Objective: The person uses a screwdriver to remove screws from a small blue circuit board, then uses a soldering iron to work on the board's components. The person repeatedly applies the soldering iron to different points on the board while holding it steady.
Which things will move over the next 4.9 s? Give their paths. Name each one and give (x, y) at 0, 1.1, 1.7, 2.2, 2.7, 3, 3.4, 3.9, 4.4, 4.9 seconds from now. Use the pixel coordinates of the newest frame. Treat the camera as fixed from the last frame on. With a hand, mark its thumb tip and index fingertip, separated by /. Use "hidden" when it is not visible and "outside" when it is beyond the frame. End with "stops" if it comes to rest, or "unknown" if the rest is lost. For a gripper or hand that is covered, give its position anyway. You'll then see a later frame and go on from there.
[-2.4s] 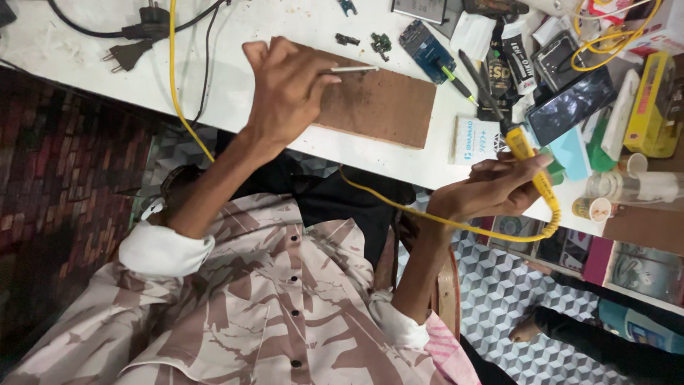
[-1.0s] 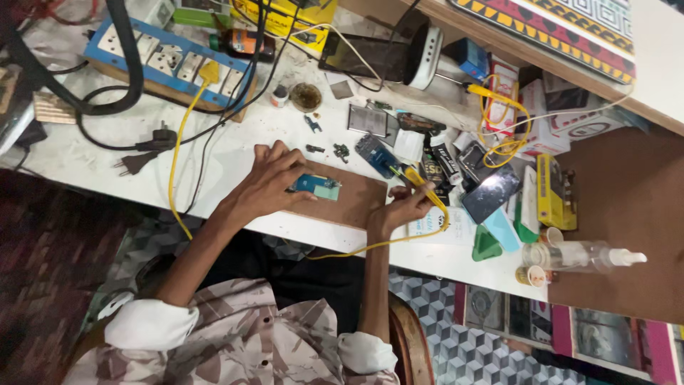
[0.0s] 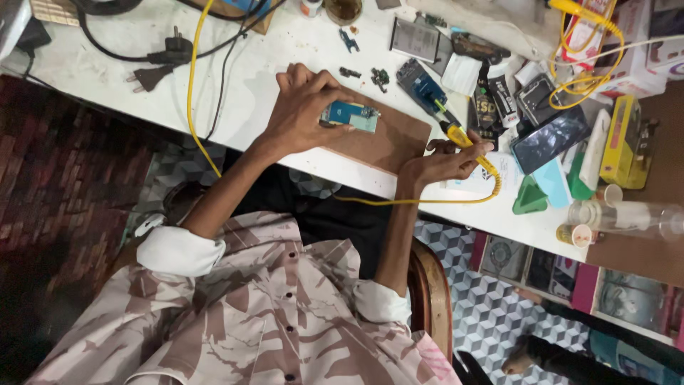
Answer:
yellow soldering iron: (456, 135) (412, 44) (412, 30) (400, 49) (451, 99) (481, 171) (478, 168) (461, 149) (452, 168) (419, 172)
left hand: (351, 138)/(348, 105) (349, 130)/(346, 89) (321, 86)/(319, 53) (337, 112)/(337, 77) (345, 139)/(347, 92) (348, 131)/(345, 98) (350, 136)/(350, 98) (357, 133)/(344, 100) (359, 129)/(352, 98) (356, 130)/(346, 104)
right hand: (488, 150)/(464, 136) (414, 58)/(419, 39) (416, 53)/(419, 28) (405, 58)/(400, 42) (470, 125)/(469, 97) (498, 191)/(484, 166) (492, 191)/(487, 168) (467, 168)/(460, 155) (472, 180)/(454, 171) (437, 179)/(428, 183)

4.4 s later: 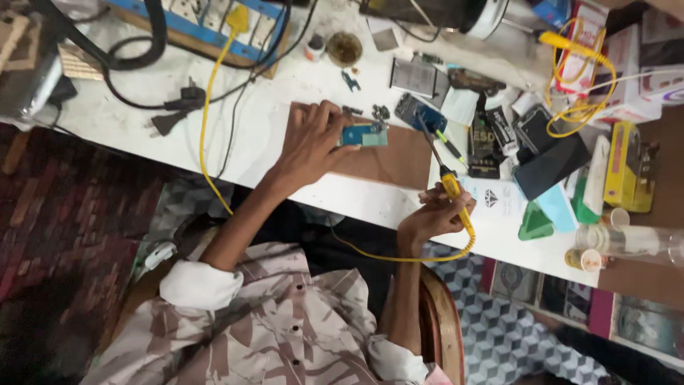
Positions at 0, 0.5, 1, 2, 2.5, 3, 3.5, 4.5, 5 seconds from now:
yellow soldering iron: (450, 183) (418, 189) (415, 189) (409, 189) (407, 189) (435, 139) (394, 77) (391, 75) (381, 74)
right hand: (471, 194)/(453, 186) (436, 195)/(428, 199) (432, 196)/(423, 201) (426, 195)/(417, 202) (424, 194)/(416, 203) (445, 154)/(444, 153) (397, 80)/(402, 74) (393, 80)/(399, 78) (386, 80)/(392, 76)

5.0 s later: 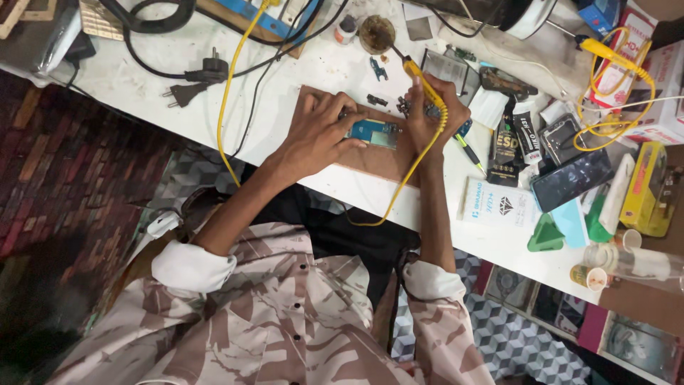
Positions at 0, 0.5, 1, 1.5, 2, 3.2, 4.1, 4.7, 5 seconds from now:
small blue circuit board: (370, 132) (368, 132) (368, 132) (368, 132) (369, 134) (371, 129) (371, 123) (375, 127) (369, 114)
yellow soldering iron: (413, 70) (410, 76) (420, 74) (403, 83) (394, 86) (482, 158) (478, 215) (463, 205) (468, 203)
left hand: (361, 150)/(363, 116) (358, 150)/(362, 117) (360, 151)/(362, 117) (361, 150)/(361, 120) (361, 151)/(361, 123) (363, 147)/(362, 113) (364, 141)/(359, 110) (373, 155)/(368, 106) (370, 135)/(360, 108)
right hand: (417, 78)/(425, 74) (417, 79)/(423, 100) (443, 76)/(429, 95) (412, 90)/(416, 97) (403, 117)/(396, 106) (497, 180)/(487, 168) (490, 239)/(474, 230) (480, 233)/(460, 210) (485, 225)/(467, 211)

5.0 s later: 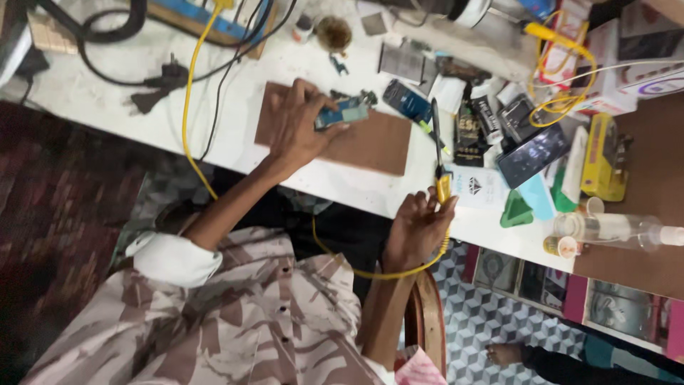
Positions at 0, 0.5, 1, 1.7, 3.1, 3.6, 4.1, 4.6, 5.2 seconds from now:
small blue circuit board: (341, 112) (363, 133) (356, 126) (347, 133) (347, 131) (346, 132) (345, 132) (345, 134) (341, 137)
yellow soldering iron: (442, 183) (433, 168) (436, 135) (428, 170) (398, 189) (397, 186) (392, 186) (387, 187) (383, 188)
left hand: (344, 131)/(332, 107) (359, 153)/(360, 124) (350, 148)/(347, 114) (344, 148)/(343, 115) (344, 152)/(337, 120) (345, 153)/(337, 121) (344, 155)/(338, 123) stops
right hand: (460, 201)/(442, 192) (449, 191)/(438, 177) (457, 156)/(445, 141) (433, 180)/(441, 170) (406, 194)/(401, 204) (403, 193)/(400, 201) (399, 193)/(395, 204) (388, 189)/(391, 200) (382, 196)/(391, 202)

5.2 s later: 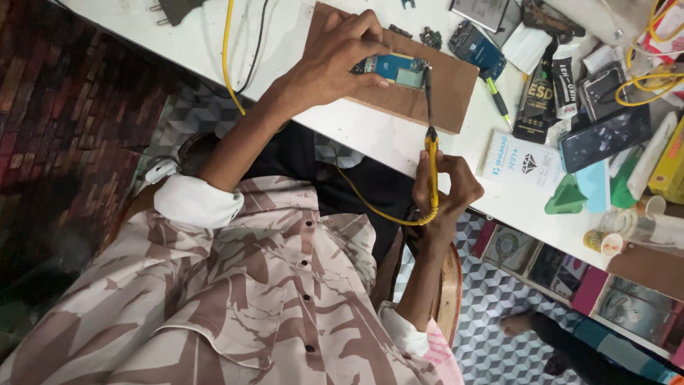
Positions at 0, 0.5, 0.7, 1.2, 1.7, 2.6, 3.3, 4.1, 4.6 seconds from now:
small blue circuit board: (392, 68) (394, 64) (393, 60) (400, 63) (397, 74) (399, 66) (399, 73) (439, 43) (416, 42)
yellow soldering iron: (432, 141) (427, 142) (429, 141) (432, 147) (429, 151) (445, 143) (486, 169) (504, 190) (509, 182)
left hand: (387, 91)/(389, 56) (388, 89)/(390, 54) (384, 92)/(389, 52) (391, 82)/(400, 34) (381, 93)/(381, 54) (382, 97)/(386, 51) (383, 98)/(385, 53) (431, 53)/(439, 32) (400, 33)/(387, 22)
right hand: (428, 151)/(437, 160) (419, 155)/(427, 161) (420, 151)/(430, 156) (419, 157)/(434, 165) (418, 161)/(427, 177) (434, 157)/(437, 160) (487, 187)/(487, 187) (505, 201)/(502, 204) (516, 201)/(504, 200)

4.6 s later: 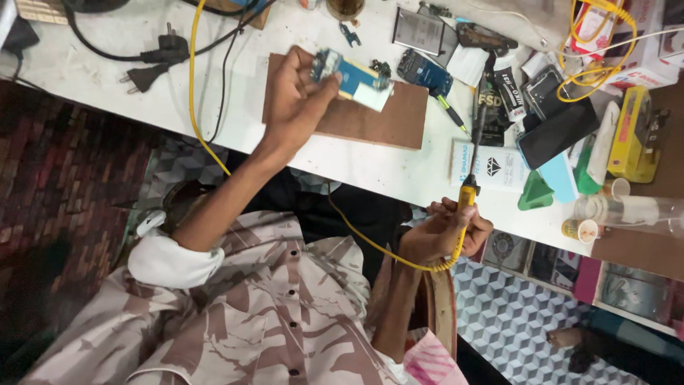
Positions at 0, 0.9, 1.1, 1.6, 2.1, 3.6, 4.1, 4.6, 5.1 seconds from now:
small blue circuit board: (352, 80) (342, 110) (343, 110) (349, 116) (350, 122) (342, 105) (343, 108) (340, 107) (339, 98)
yellow soldering iron: (467, 194) (450, 173) (456, 164) (458, 181) (445, 187) (460, 179) (459, 158) (455, 154) (406, 46)
left hand: (337, 75)/(323, 67) (332, 105)/(301, 100) (337, 96)/(299, 81) (353, 95)/(328, 70) (358, 108)/(330, 72) (340, 117)/(341, 100) (348, 147)/(341, 100) (346, 132)/(347, 104) (328, 106)/(341, 91)
right hand: (476, 210)/(467, 211) (472, 195)/(454, 180) (484, 186)/(463, 172) (484, 205)/(465, 188) (469, 199)/(447, 191) (482, 214)/(469, 181) (481, 198)/(471, 160) (474, 182)/(468, 154) (408, 51)/(412, 38)

